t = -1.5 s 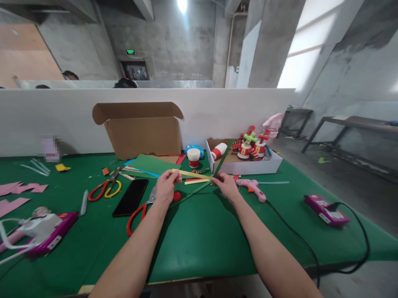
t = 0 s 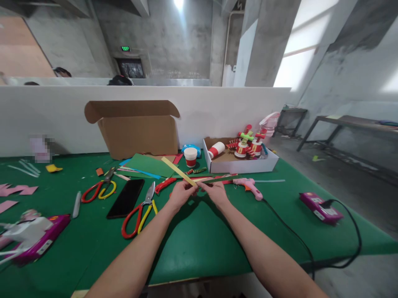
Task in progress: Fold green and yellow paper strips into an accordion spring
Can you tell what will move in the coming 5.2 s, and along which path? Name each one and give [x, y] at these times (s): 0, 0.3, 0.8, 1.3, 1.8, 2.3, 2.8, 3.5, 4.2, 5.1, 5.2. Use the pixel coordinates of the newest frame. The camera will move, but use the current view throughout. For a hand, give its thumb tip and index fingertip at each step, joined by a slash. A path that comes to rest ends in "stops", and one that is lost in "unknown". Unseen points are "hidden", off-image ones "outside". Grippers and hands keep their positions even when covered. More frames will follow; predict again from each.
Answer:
right hand: [197, 182]/[198, 186] [203, 176]/[205, 182] [214, 168]/[216, 174] [225, 163]/[226, 167] [233, 161]/[232, 163] [197, 185]/[198, 181] [196, 183]/[196, 186] [209, 171]/[209, 178] [227, 162]/[225, 164] [198, 179]/[200, 183] [197, 181]/[200, 185]

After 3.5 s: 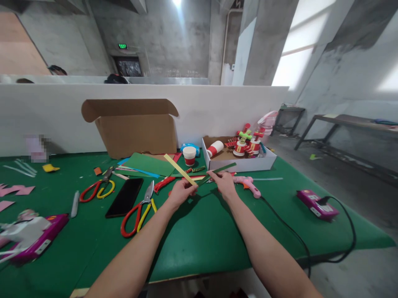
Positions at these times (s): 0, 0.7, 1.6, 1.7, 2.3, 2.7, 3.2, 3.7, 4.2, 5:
right hand: [207, 170]/[208, 177] [226, 161]/[223, 163] [197, 178]/[199, 181] [196, 179]/[199, 183] [196, 182]/[198, 184] [196, 182]/[199, 182] [196, 181]/[198, 182] [196, 181]/[197, 181] [196, 181]/[195, 180] [196, 182]/[198, 180]

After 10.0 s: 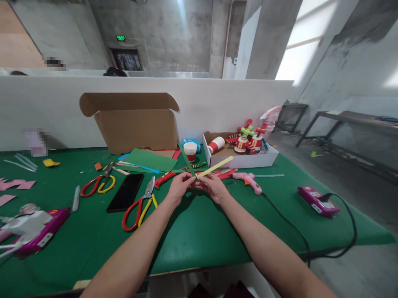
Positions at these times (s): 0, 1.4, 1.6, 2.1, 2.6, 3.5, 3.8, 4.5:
left hand: [199, 177]/[193, 180] [200, 178]/[196, 180] [200, 179]/[196, 178] [196, 175]/[190, 180] [188, 169]/[186, 174] [173, 163]/[171, 164] [201, 178]/[196, 178] [197, 176]/[193, 178]

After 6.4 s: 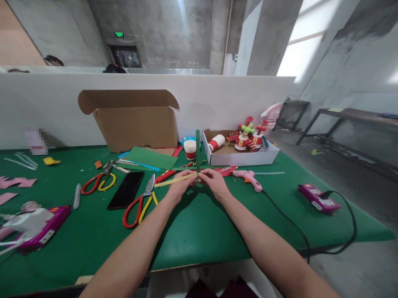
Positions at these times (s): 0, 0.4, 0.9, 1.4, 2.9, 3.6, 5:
left hand: [200, 176]/[197, 175] [201, 176]/[196, 176] [199, 175]/[196, 177] [199, 176]/[195, 178] [200, 176]/[196, 177] [200, 176]/[195, 177] [195, 183]/[197, 176]

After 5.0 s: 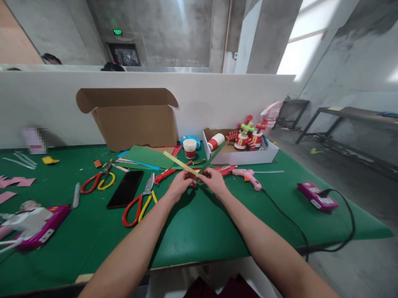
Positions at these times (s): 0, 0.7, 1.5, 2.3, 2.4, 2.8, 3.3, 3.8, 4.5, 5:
left hand: [195, 182]/[197, 174] [192, 184]/[192, 179] [191, 185]/[195, 174] [193, 184]/[195, 175] [193, 184]/[195, 175] [198, 179]/[197, 173] [199, 175]/[194, 174] stops

